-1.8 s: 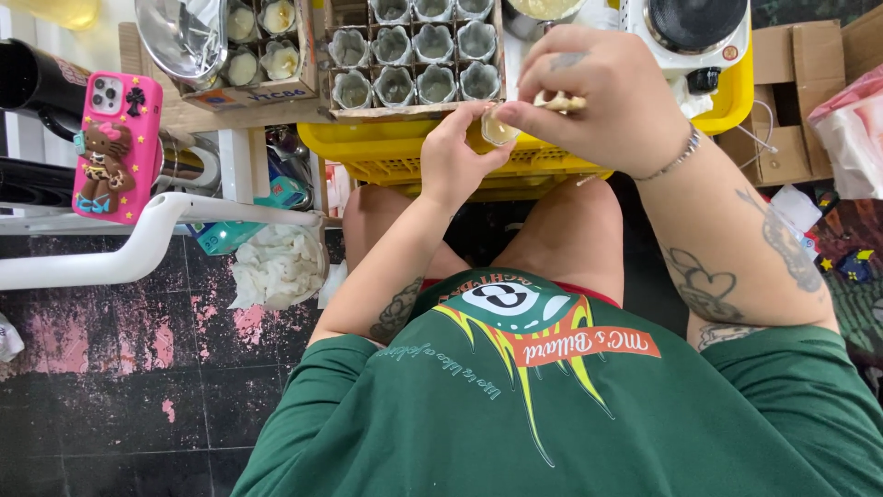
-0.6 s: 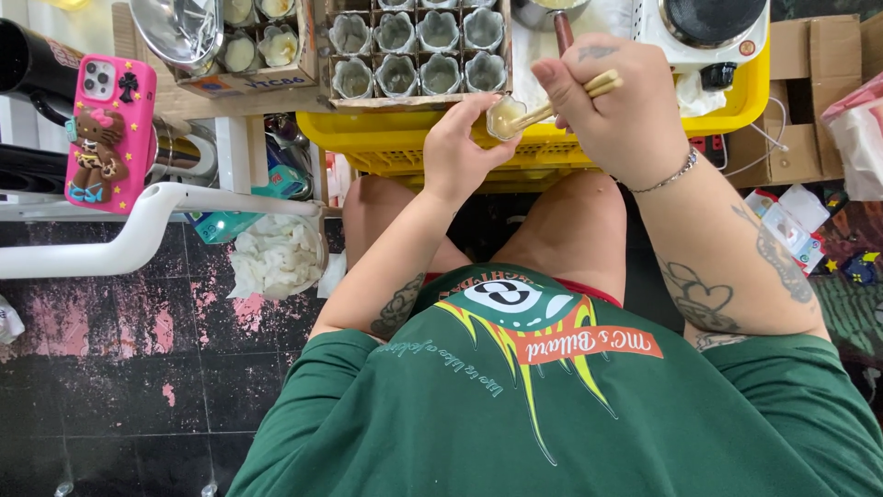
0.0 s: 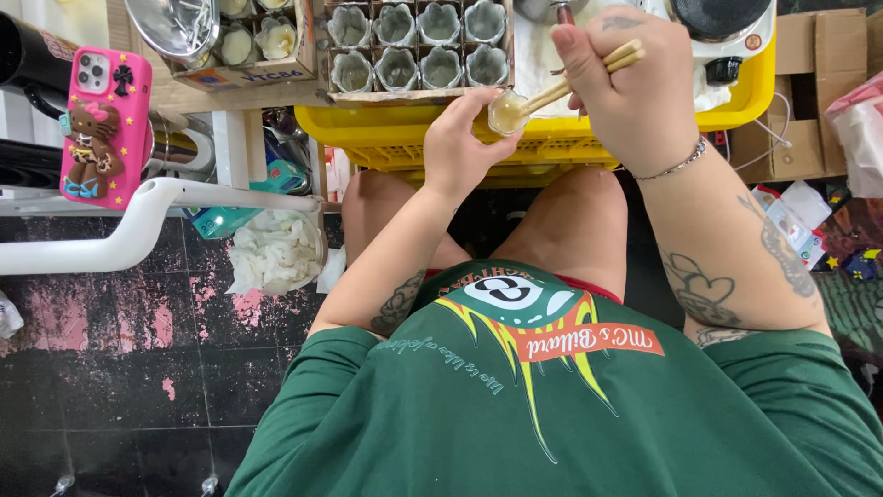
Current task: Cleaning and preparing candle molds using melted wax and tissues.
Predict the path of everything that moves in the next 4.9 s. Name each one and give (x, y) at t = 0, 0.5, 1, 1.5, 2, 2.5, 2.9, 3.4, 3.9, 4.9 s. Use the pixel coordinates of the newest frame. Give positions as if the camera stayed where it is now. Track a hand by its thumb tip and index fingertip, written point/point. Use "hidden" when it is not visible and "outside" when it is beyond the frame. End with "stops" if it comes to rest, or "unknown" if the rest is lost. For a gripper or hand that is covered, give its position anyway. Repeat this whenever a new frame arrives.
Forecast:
small scalloped glass candle cup: (508, 113) (507, 114) (505, 114) (506, 113) (509, 114) (501, 111) (508, 114) (508, 113) (506, 112) (506, 74)
pair of wooden chopsticks: (574, 83) (557, 97) (561, 90) (555, 109) (557, 103) (538, 141) (562, 119) (573, 88) (574, 83) (669, 31)
left hand: (515, 130)/(495, 93) (514, 130)/(496, 95) (514, 129)/(495, 94) (514, 130)/(496, 93) (515, 130)/(496, 93) (509, 133)/(497, 92) (512, 135)/(497, 92) (515, 129)/(497, 91) (514, 128)/(496, 90) (518, 97)/(496, 39)
right hand: (561, 37)/(578, 88) (525, 84)/(551, 92) (529, 87)/(568, 100) (518, 101)/(564, 113) (520, 99)/(560, 107) (496, 156)/(529, 140) (525, 129)/(563, 125) (547, 67)/(576, 93) (559, 48)/(576, 91) outside/(692, 39)

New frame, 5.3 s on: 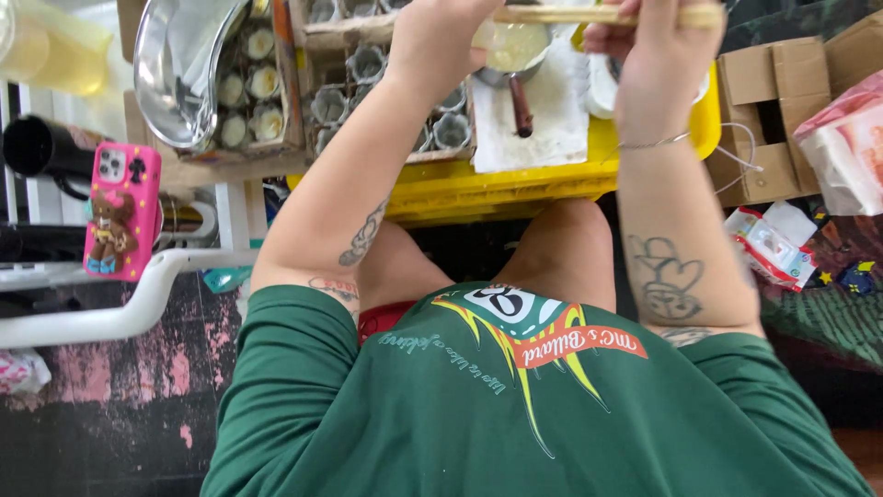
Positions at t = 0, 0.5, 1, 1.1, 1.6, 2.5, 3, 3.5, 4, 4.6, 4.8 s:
small scalloped glass candle cup: (486, 30) outside (499, 3) (501, 6) (501, 9) (503, 13) (514, 4) (513, 6) (510, 10) stops
pair of wooden chopsticks: (604, 15) (598, 47) (603, 35) (609, 24) (606, 32) (590, 59) (617, 54) (608, 57) (599, 58) (591, 69) (587, 79)
left hand: (489, 51)/outside (485, 2)/outside (484, 4)/outside (485, 17)/outside (486, 15)/outside (491, 19)/outside (507, 9)/outside (508, 8)/outside (504, 15)/(521, 5) (500, 19)/(522, 3) (498, 22)/(521, 4)
right hand: outside/(636, 8) (674, 32)/(628, 59) (693, 29)/(645, 52) (699, 18)/(648, 43) (698, 31)/(647, 54) (659, 54)/(616, 80) (687, 45)/(640, 72) (663, 46)/(629, 70) (648, 50)/(616, 77) (635, 55)/(605, 80) (622, 61)/(597, 89)

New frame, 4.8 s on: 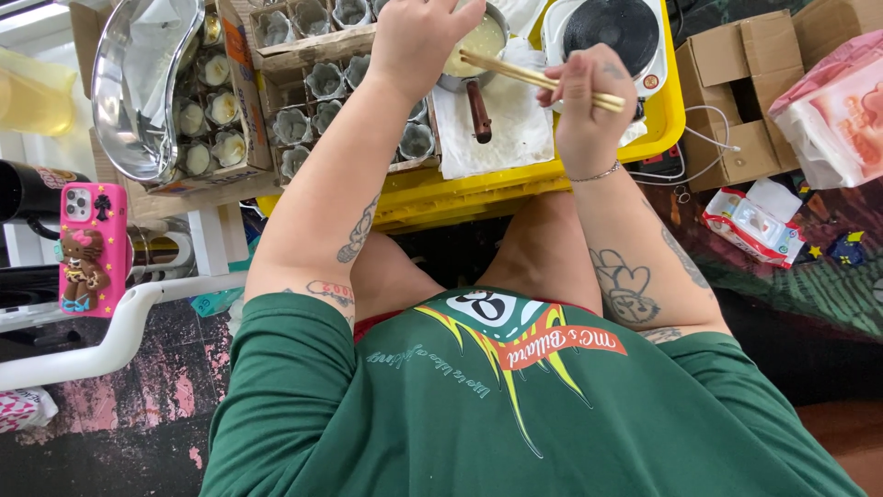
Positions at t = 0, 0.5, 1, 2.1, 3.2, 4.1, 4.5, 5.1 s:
small scalloped glass candle cup: (462, 12) (465, 14) (437, 24) (388, 162) (520, 117) (529, 113) stops
pair of wooden chopsticks: (542, 80) (552, 56) (537, 61) (532, 56) (532, 56) (532, 56) hidden hidden
white tissue: (633, 131) (633, 131) (633, 131) (633, 131) (633, 131) (603, 224) (559, 278) (527, 296)
left hand: (453, 22)/(474, 2) (459, 24)/(478, 8) (449, 47)/(432, 13) (415, 173)/(379, 143) (532, 132)/(503, 94) (558, 244)/(555, 195) (524, 259)/(526, 259) (507, 275)/(515, 244)
right hand: (579, 56)/(558, 85) (584, 38)/(563, 61) (552, 33)/(542, 61) (553, 143)/(553, 138) (635, 161)/(644, 149) (636, 202)/(643, 200) (607, 245)/(604, 244) (560, 233)/(563, 228)

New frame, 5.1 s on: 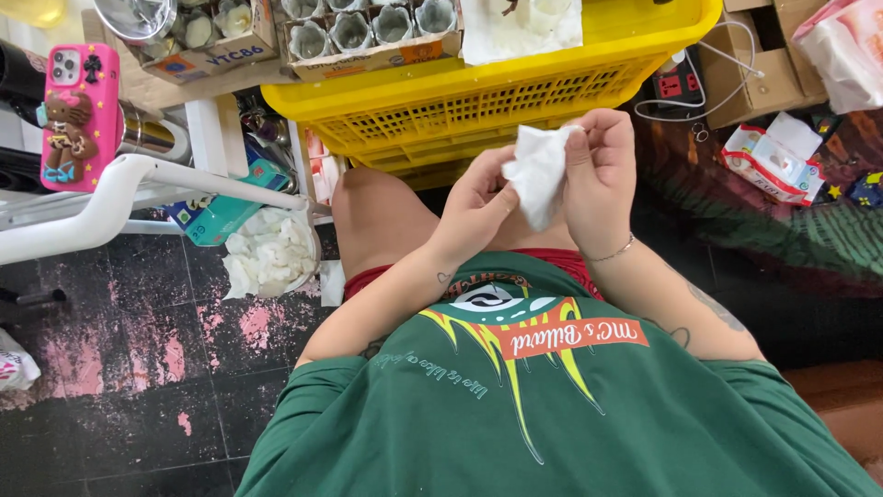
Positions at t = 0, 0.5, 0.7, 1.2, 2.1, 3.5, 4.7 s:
white tissue: (539, 171) (499, 190) (499, 193) (494, 187) (486, 174) (554, 178) (558, 181)
left hand: (517, 184)/(527, 153) (486, 162)/(489, 150) (490, 164)/(486, 163) (453, 153)/(462, 147) (460, 142)/(457, 133) (484, 175)/(507, 143) (418, 204)/(479, 126)
right hand: (574, 130)/(577, 126) (524, 159)/(514, 148) (512, 176)/(498, 174) (546, 155)/(522, 151) (535, 173)/(497, 141) (582, 140)/(571, 148) (602, 132)/(577, 118)

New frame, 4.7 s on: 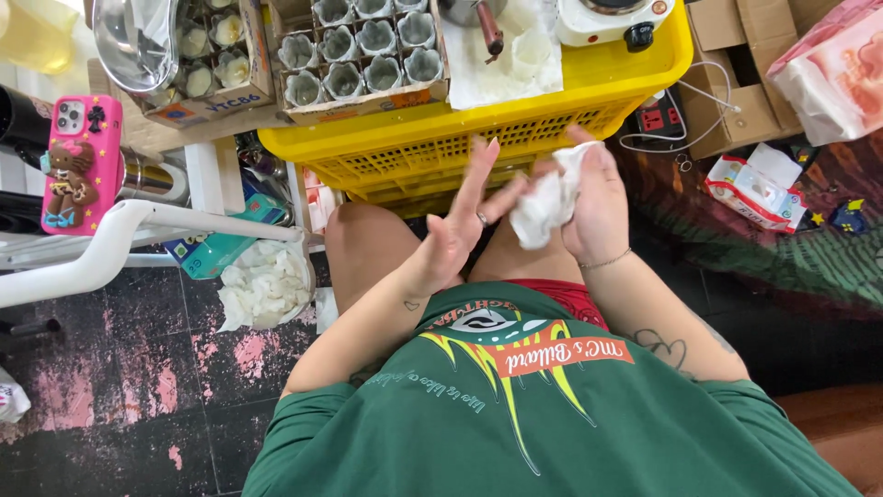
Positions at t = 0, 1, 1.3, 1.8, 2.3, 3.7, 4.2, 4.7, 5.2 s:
small scalloped glass candle cup: (528, 54) (528, 54) (528, 54) (528, 54) (528, 54) (513, 136) (487, 193) (478, 205) (472, 210)
white tissue: (550, 197) (557, 200) (543, 200) (514, 229) (551, 230) (566, 195) (521, 182) (520, 205) (534, 195)
left hand: (419, 220)/(475, 147) (531, 205)/(518, 147) (522, 195)/(522, 181) (505, 183)/(512, 156) (492, 123)/(505, 99) (523, 167)/(488, 83) (513, 207)/(473, 174) (488, 224)/(475, 187) (483, 225)/(457, 192)
right hand: (590, 152)/(567, 139) (612, 150)/(583, 136) (596, 159)/(565, 152) (541, 235)/(519, 203) (577, 212)/(552, 209) (575, 177)/(578, 185) (556, 148)/(510, 141) (565, 151)/(520, 140) (589, 139)/(547, 118)

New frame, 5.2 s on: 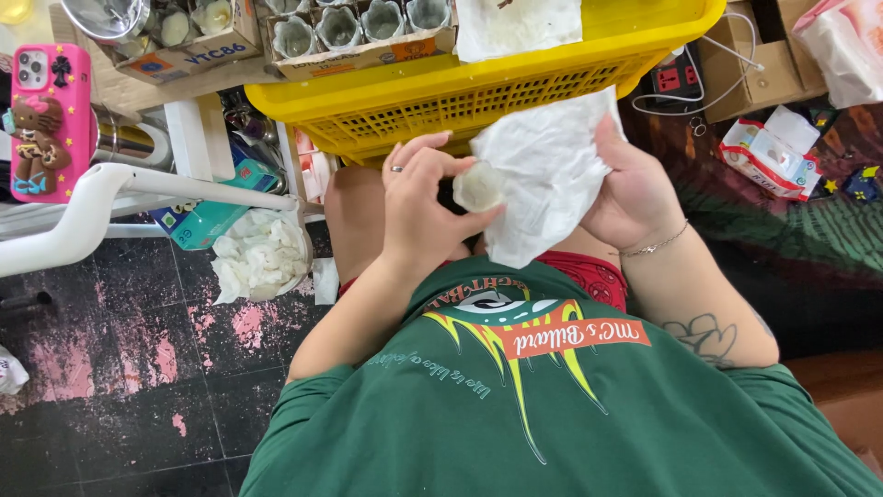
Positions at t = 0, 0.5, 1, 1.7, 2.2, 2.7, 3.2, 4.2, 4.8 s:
small scalloped glass candle cup: (479, 188) (507, 204) (502, 176) (497, 168) (503, 161) (512, 156) (523, 158) (512, 166) (524, 162)
white tissue: (544, 171) (546, 145) (541, 162) (528, 166) (525, 149) (521, 143) (521, 129) (546, 135) (536, 120)
left hand: (489, 203)/(462, 168) (520, 239)/(505, 182) (518, 210)/(494, 148) (508, 185)/(480, 136) (516, 181)/(478, 140) (506, 185)/(497, 140) (514, 188)/(497, 158) (520, 199)/(482, 125) (530, 195)/(499, 122)
right hand: (605, 111)/(560, 88) (613, 108)/(560, 92) (593, 141)/(550, 123) (579, 164)/(509, 143) (554, 183)/(520, 142) (537, 183)/(524, 130) (522, 194)/(544, 122) (541, 185)/(542, 154) (533, 182)/(538, 137)

